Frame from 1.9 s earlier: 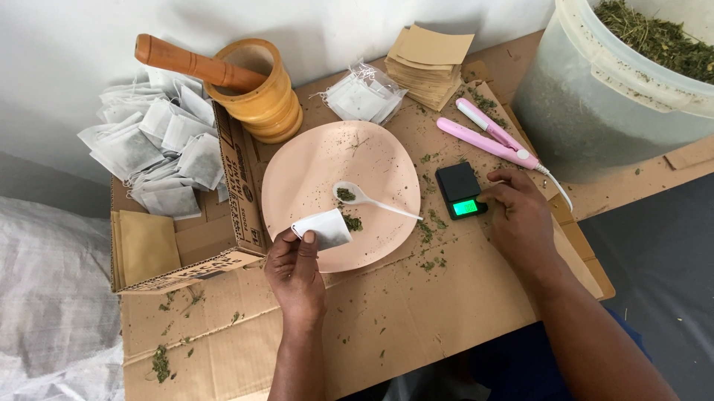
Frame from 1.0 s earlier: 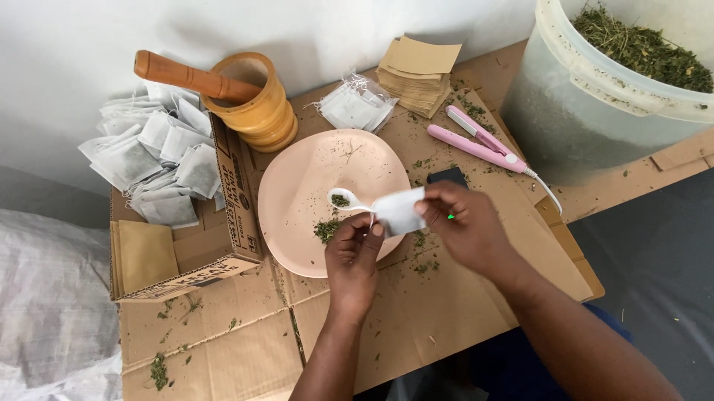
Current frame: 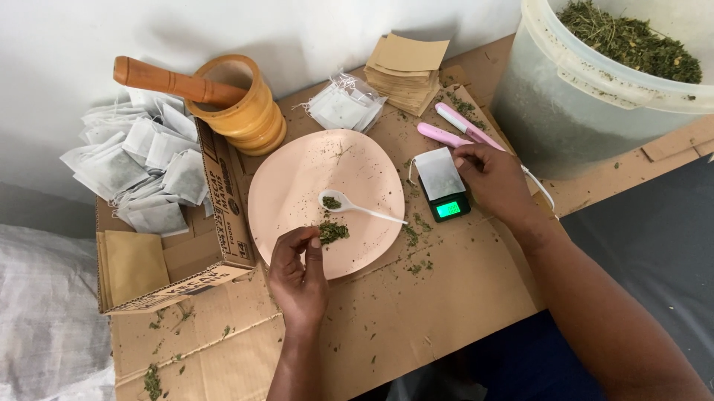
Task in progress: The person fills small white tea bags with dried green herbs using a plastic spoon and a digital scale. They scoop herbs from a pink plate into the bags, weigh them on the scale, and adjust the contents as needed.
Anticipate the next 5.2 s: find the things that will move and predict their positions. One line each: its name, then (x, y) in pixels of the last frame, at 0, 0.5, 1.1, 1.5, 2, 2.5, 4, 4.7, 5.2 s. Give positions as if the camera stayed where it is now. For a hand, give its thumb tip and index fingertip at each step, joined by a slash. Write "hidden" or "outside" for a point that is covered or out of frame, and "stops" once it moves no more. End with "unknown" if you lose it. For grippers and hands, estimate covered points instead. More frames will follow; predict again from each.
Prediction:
white tea bag with herbs: (438, 174) (438, 174) (438, 174) (438, 174) (438, 174) (438, 174) (438, 174) (438, 174) (425, 166)
left hand: (314, 240)/(313, 232) (306, 245)/(306, 235) (306, 251)/(309, 244) stops
right hand: (462, 158)/(453, 151) (469, 161)/(464, 153) (470, 162)/(463, 155) (470, 162)/(463, 155) (470, 162)/(464, 155) (470, 163)/(463, 155) (468, 163)/(462, 157) (447, 154)/(442, 152) (439, 152)/(426, 152)

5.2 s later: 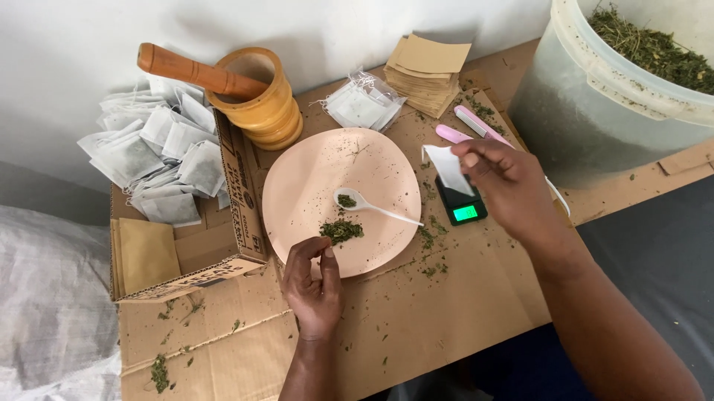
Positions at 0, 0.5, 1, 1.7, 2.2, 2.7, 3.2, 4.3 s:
white tea bag with herbs: (450, 168) (306, 234) (294, 237) (305, 243) (324, 243) (320, 230) (330, 229) (328, 228)
white plastic spoon: (370, 206) (370, 206) (367, 206) (359, 195) (351, 223) (359, 216) stops
left hand: (324, 250)/(327, 242) (326, 244)/(303, 221) (298, 236)/(301, 234) (297, 244)/(306, 245) (318, 246)/(319, 235) (308, 249)/(290, 227) (311, 252)/(301, 231) (307, 251)/(296, 230)
right hand: (466, 155)/(451, 154) (340, 243)/(322, 220) (378, 224)/(370, 210) (381, 197)/(367, 191) (376, 215)/(360, 221) (378, 214)/(367, 213) (377, 219)/(363, 216) (374, 220)/(358, 217)

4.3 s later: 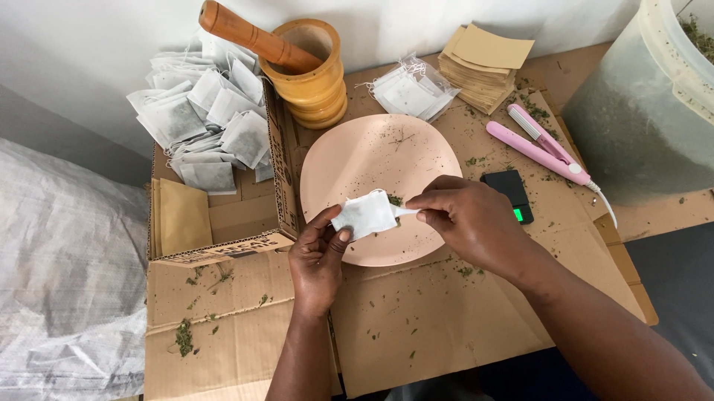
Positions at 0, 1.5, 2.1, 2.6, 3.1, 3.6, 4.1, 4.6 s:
white tea bag with herbs: (365, 215) (358, 214) (354, 213) (352, 212) (341, 212) (326, 211) (352, 214) (368, 233)
left hand: (342, 235)/(334, 213) (336, 233)/(325, 213) (332, 229)/(323, 207) (331, 229)/(319, 208) (328, 230)/(311, 202) (328, 234)/(307, 196) (357, 247)/(336, 195) (367, 234)/(373, 234)
right hand: (422, 211)/(406, 206) (415, 215)/(401, 206) (422, 209)/(408, 203) (424, 210)/(410, 202) (427, 205)/(415, 193) (424, 204)/(414, 197) (370, 214)/(368, 206) (391, 224)/(377, 217)

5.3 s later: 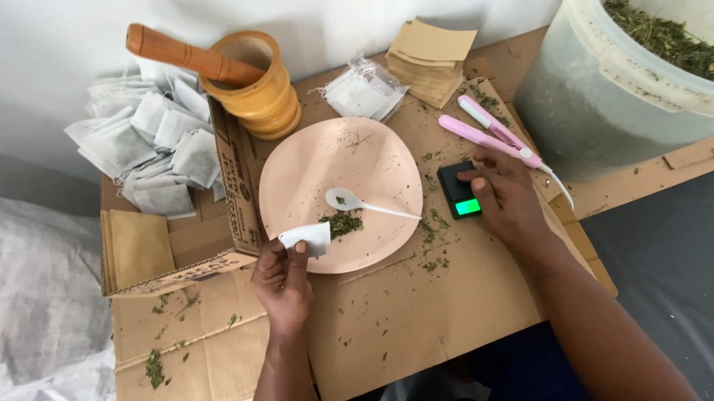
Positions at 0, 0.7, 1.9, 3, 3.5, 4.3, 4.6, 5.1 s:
white tea bag with herbs: (307, 239) (310, 241) (311, 241) (328, 227) (417, 186) (472, 172) (463, 174) (462, 175)
left hand: (298, 245)/(293, 245) (300, 245)/(296, 243) (301, 247)/(298, 241) (319, 233)/(314, 235) (406, 190)/(404, 181) (320, 245)/(314, 231) stops
right hand: (478, 178)/(462, 174) (478, 175)/(462, 175) (486, 193)/(477, 160) (488, 172)/(482, 157) (441, 198)/(438, 181) (481, 165)/(477, 160) (477, 171)/(478, 161) (489, 166)/(484, 156)

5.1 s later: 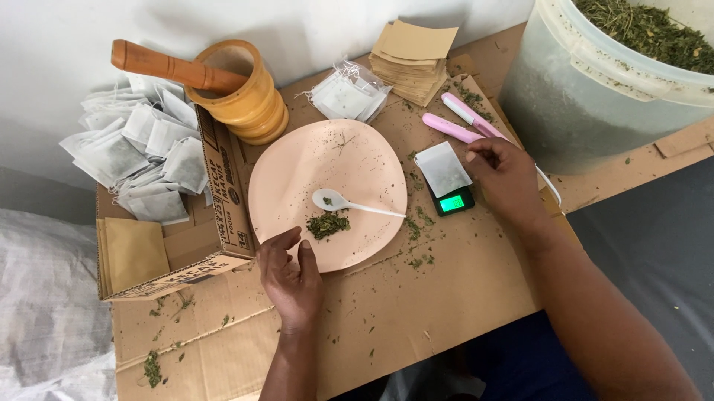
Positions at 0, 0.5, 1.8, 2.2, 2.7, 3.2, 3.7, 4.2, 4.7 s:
white tea bag with herbs: (443, 168) (443, 168) (443, 168) (443, 168) (443, 168) (443, 168) (442, 169) (439, 172) (428, 155)
right hand: (471, 159)/(466, 149) (477, 157)/(470, 149) (476, 157)/(469, 153) (476, 156)/(469, 152) (476, 155)/(467, 152) (475, 158)/(468, 152) (460, 159)/(457, 148) (445, 153)/(443, 145) (456, 136)/(443, 127)

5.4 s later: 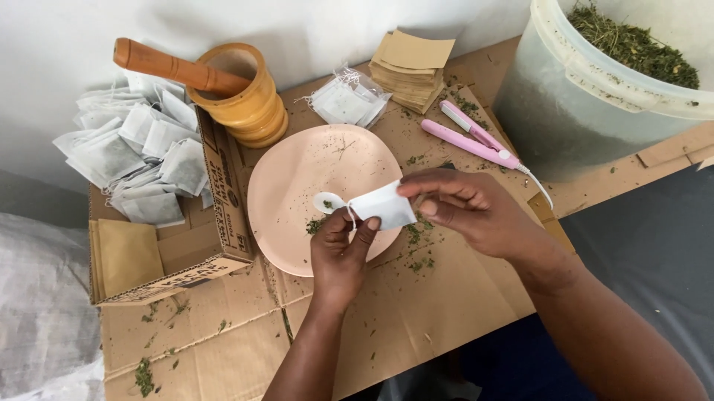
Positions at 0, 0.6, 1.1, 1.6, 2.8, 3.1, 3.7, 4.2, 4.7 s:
white tea bag with herbs: (382, 207) (354, 208) (353, 211) (352, 211) (353, 211) (356, 213) (377, 209) (446, 167) (440, 172)
left hand: (375, 218)/(373, 215) (346, 220)/(346, 216) (345, 222)/(345, 216) (346, 223)/(345, 216) (345, 222)/(344, 218) (348, 223)/(347, 218) (358, 227)/(352, 220) (345, 223)/(346, 216) (344, 222)/(345, 216)
right hand: (426, 209)/(404, 190) (463, 181)/(450, 177) (461, 180)/(449, 178) (464, 180)/(450, 177) (472, 200)/(461, 175) (471, 184)/(468, 166) (397, 208)/(389, 201) (461, 167)/(455, 164) (464, 169)/(459, 160)

